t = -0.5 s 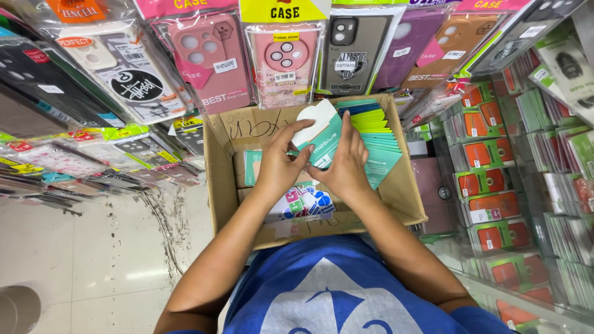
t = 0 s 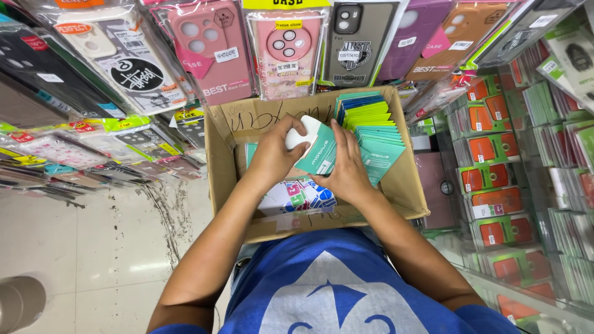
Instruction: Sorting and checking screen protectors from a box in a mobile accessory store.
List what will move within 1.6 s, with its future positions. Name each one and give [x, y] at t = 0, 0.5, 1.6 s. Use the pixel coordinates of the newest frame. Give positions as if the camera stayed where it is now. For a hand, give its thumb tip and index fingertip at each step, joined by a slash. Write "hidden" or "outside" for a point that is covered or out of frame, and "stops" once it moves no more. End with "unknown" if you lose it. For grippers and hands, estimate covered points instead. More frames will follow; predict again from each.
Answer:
teal and white screen protector package: [313, 146] [313, 148] [326, 147]
left hand: [309, 146]/[300, 131] [307, 148]/[296, 134] [304, 196]/[310, 189]

